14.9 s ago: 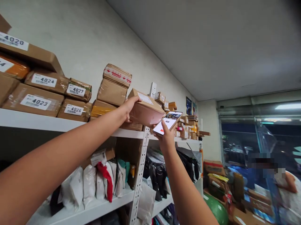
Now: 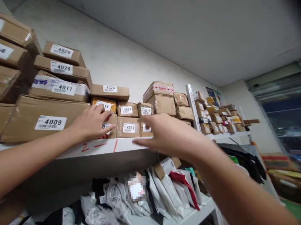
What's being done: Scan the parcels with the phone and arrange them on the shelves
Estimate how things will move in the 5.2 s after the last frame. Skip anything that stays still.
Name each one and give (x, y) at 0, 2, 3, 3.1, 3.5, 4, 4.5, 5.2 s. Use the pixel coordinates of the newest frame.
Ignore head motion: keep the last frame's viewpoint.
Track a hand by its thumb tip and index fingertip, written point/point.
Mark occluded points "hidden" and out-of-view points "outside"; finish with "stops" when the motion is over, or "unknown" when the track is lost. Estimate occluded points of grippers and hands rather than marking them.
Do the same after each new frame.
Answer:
flat cardboard box labeled 4020: (111, 92) (115, 93) (121, 86) (121, 84) outside (33, 19) (39, 26) (44, 29)
left hand: (115, 124)/(110, 115) (111, 92)/(107, 80) (102, 88)/(107, 76) (101, 86)/(106, 74) outside outside (8, 14)/(18, 3) (33, 29)/(28, 2)

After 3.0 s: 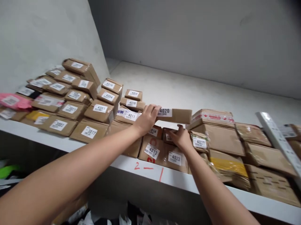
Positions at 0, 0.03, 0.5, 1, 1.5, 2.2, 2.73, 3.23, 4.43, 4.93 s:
flat cardboard box labeled 4020: (172, 115) (172, 113) (137, 62) (125, 78) (125, 80) (127, 81) (123, 79) stops
small cardboard box labeled 4024: (169, 136) (169, 136) (169, 136) (169, 136) (169, 136) (169, 136) (169, 136) (172, 134) (156, 117) (156, 118)
small taped box labeled 4027: (199, 142) (199, 142) (199, 142) (199, 142) (199, 142) (199, 142) (192, 137) (194, 137) (192, 139) (212, 136)
left hand: (154, 116)/(160, 107) (155, 114)/(160, 105) (123, 61)/(122, 49) (118, 72)/(120, 71) (116, 78)/(120, 72) (123, 82)/(124, 70) (168, 130)/(172, 118) (188, 142)/(176, 130) (163, 123)/(157, 110) (186, 166)/(177, 149)
right hand: (166, 129)/(176, 126) (166, 128)/(177, 124) (167, 123)/(174, 114) (165, 132)/(170, 126) (169, 134)/(174, 128) (169, 134)/(173, 129) (192, 128)/(198, 123) (189, 140)/(197, 131) (191, 139)/(198, 130) (223, 137)/(230, 127)

